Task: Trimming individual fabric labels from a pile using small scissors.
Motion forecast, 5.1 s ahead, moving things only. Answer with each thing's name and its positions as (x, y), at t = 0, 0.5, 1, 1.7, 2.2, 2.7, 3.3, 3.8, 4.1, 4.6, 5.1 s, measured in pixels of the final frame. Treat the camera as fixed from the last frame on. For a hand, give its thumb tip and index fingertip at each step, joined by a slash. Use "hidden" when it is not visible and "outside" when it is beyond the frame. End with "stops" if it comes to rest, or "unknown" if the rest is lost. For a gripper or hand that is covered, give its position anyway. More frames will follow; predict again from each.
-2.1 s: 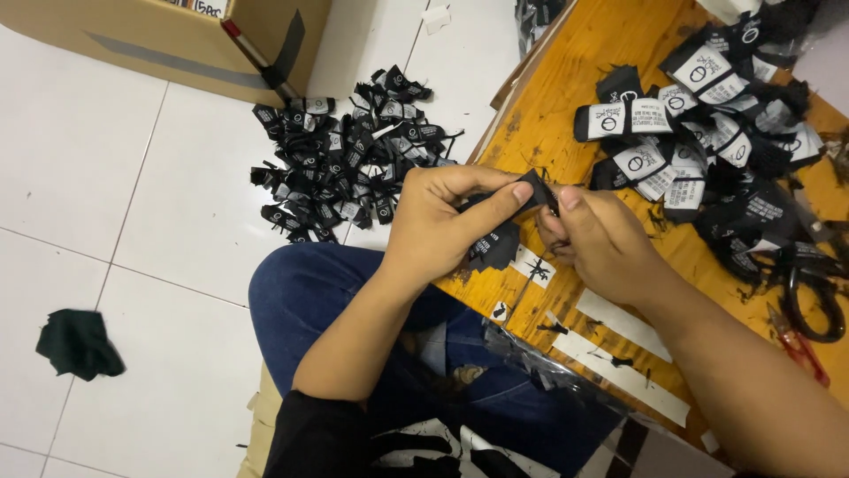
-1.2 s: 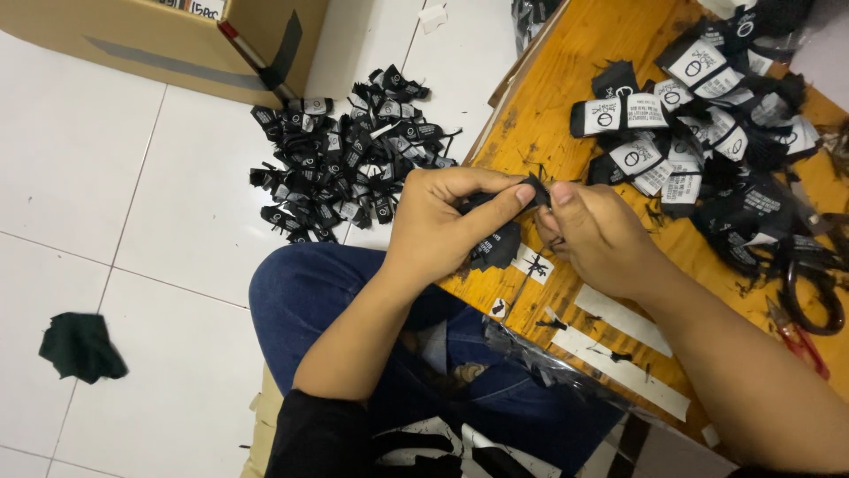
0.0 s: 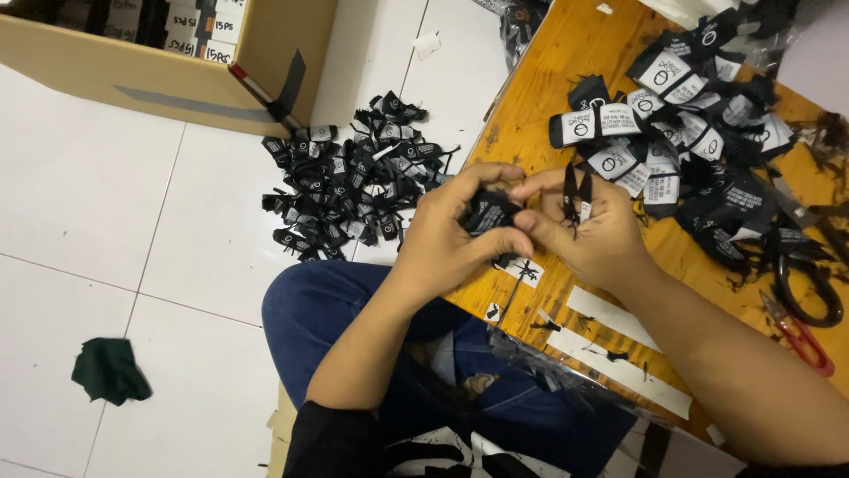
small black thread snips: (577, 199) (568, 201) (587, 200) (600, 210) (608, 187) (541, 204) (534, 209) stops
left hand: (537, 250)/(518, 171) (550, 278)/(492, 133) (552, 283)/(513, 193) (517, 214)/(531, 219) (515, 218)/(515, 225) (513, 204)/(513, 212) stops
right hand: (516, 219)/(524, 188) (524, 211)/(527, 211) (521, 216)/(534, 199) (523, 223)/(534, 214) (545, 195)/(544, 191) (552, 177)/(528, 231) (544, 179)/(553, 244) (545, 180)/(556, 244) (546, 180)/(555, 241) (545, 180)/(560, 242) (544, 179)/(562, 241)

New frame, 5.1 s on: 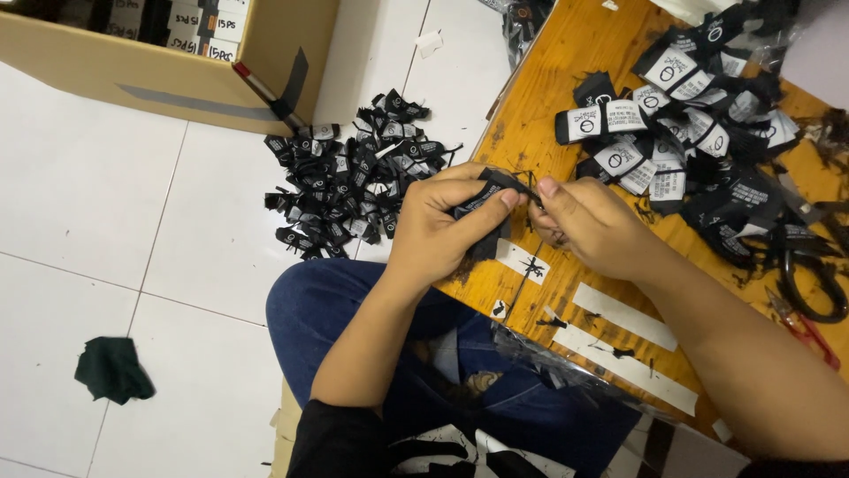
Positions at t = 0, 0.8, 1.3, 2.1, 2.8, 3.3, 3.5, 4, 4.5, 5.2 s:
bundle of black fabric labels: (486, 206) (487, 208) (490, 209) (503, 207) (509, 231) (490, 223) (491, 222) (494, 226) stops
small black thread snips: (537, 200) (535, 200) (535, 201) (569, 220) (593, 176) (546, 190) (540, 193) (534, 198) stops
left hand: (514, 201)/(516, 205) (520, 205)/(519, 206) (521, 208)/(523, 208) (495, 194)/(527, 171) (511, 213)/(516, 208) (515, 192)/(524, 193) (511, 194)/(520, 195) (510, 193)/(520, 204) (506, 196)/(518, 200) (521, 201)/(529, 206)
right hand: (547, 173)/(565, 235) (545, 174)/(567, 236) (545, 174)/(566, 238) (518, 243)/(521, 230) (533, 198)/(538, 185) (563, 162)/(538, 228) (553, 173)/(554, 236) (549, 173)/(562, 241) stops

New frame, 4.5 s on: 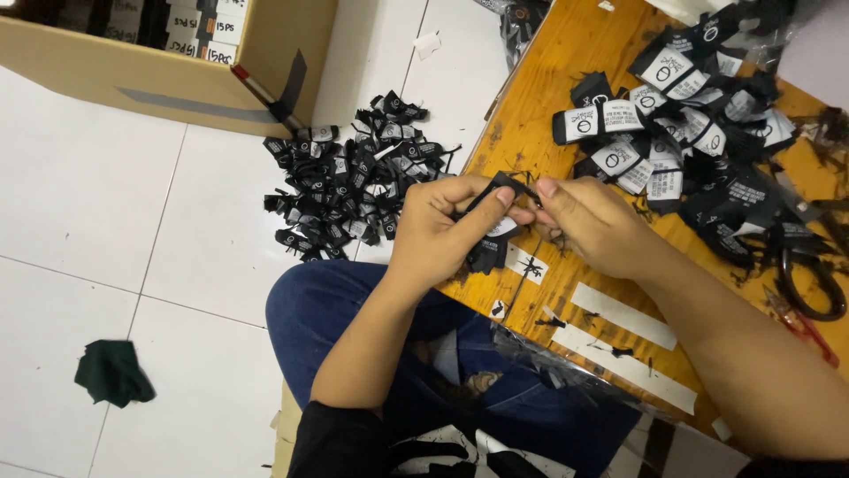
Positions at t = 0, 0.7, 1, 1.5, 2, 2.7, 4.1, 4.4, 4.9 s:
bundle of black fabric labels: (494, 226) (498, 229) (500, 232) (502, 235) (494, 224) (492, 189) (517, 198) (529, 216) (513, 216)
small black thread snips: (535, 198) (538, 201) (537, 203) (538, 206) (541, 191) (579, 173) (594, 169) (603, 176) (615, 186)
left hand: (506, 195)/(518, 200) (520, 200)/(528, 205) (524, 203)/(532, 211) (527, 205)/(534, 216) (511, 193)/(522, 201) (473, 202)/(490, 128) (522, 209)/(505, 214) (528, 222)/(511, 230) (528, 203)/(498, 170)
right hand: (545, 172)/(565, 236) (549, 172)/(563, 236) (545, 173)/(563, 239) (541, 171)/(568, 241) (559, 168)/(565, 238) (568, 212)/(543, 170) (547, 191)/(548, 169) (538, 202)/(554, 188) (528, 214)/(542, 199)

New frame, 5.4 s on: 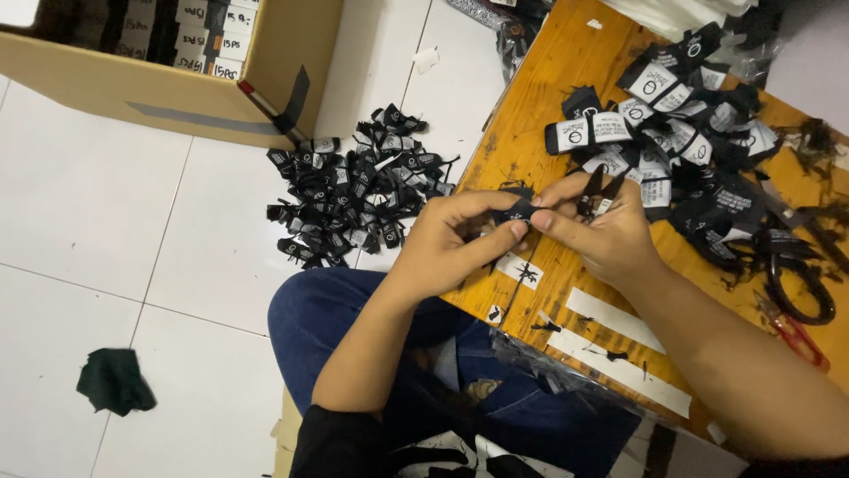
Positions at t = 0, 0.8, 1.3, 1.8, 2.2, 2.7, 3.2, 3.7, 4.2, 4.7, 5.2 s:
bundle of black fabric labels: (513, 216) (498, 229) (495, 243) (495, 248) (496, 247) (496, 247) (498, 248) stops
small black thread snips: (598, 194) (545, 207) (536, 213) (533, 217) (532, 215) (533, 216) (534, 219) stops
left hand: (527, 236)/(531, 211) (508, 215)/(509, 205) (505, 220)/(509, 214) (506, 224)/(511, 220) (507, 224)/(512, 217) (508, 223)/(513, 216) (513, 229)/(515, 222) (513, 230)/(516, 223) (519, 235)/(520, 224) stops
right hand: (532, 216)/(542, 201) (553, 178)/(550, 247) (544, 206)/(564, 255) (543, 211)/(576, 256) (543, 210)/(573, 256) (541, 208)/(575, 255) (542, 209)/(571, 253) (541, 210)/(577, 253) stops

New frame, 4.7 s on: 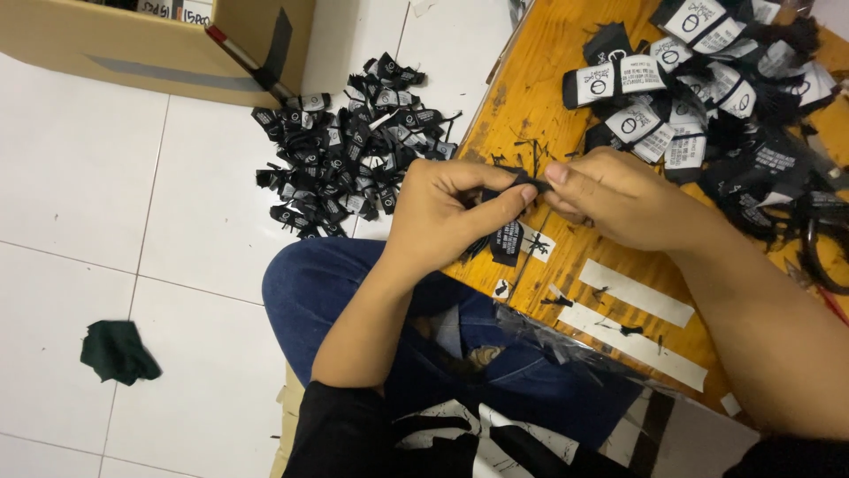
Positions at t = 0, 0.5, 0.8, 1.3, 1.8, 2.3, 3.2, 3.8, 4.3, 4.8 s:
bundle of black fabric labels: (507, 219) (509, 218) (511, 198) (512, 183) (518, 187) (517, 188) (516, 192) (519, 194) (531, 224) (519, 223)
small black thread snips: (547, 186) (545, 185) (596, 122) (583, 178) (599, 141) (614, 132) (615, 144) (612, 146) (615, 167) (610, 162)
left hand: (525, 198)/(528, 189) (528, 196)/(530, 191) (528, 187)/(525, 162) (512, 170)/(527, 139) (523, 183)/(510, 106) (525, 185)/(514, 163) (519, 181)/(500, 154) (524, 184)/(509, 156) (530, 221)/(549, 200) (516, 206)/(541, 222)
right hand: (553, 170)/(591, 221) (550, 169)/(594, 220) (606, 127)/(568, 160) (533, 206)/(528, 194) (539, 179)/(549, 162) (548, 163)/(557, 148) (538, 168)/(554, 163) (536, 175)/(551, 164) (538, 201)/(553, 185) (548, 189)/(553, 180)

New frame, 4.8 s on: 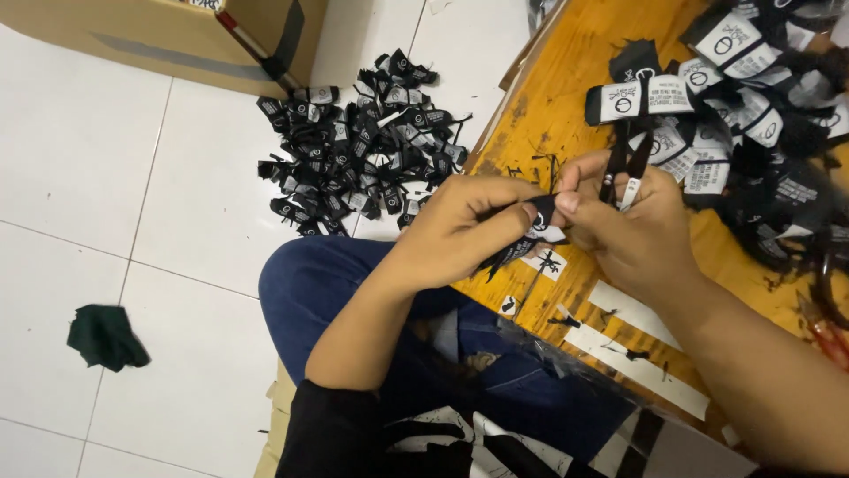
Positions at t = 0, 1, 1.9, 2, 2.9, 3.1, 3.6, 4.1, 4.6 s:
bundle of black fabric labels: (528, 230) (510, 222) (513, 219) (512, 219) (517, 220) (514, 219) (517, 221) stops
small black thread snips: (624, 173) (554, 213) stops
right hand: (558, 197)/(564, 187) (565, 197)/(558, 244) (564, 193)/(588, 252) (566, 193)/(584, 252) (563, 197)/(589, 247) (564, 193)/(584, 247) (561, 197)/(587, 249) (559, 195)/(584, 247) (561, 195)/(569, 248)

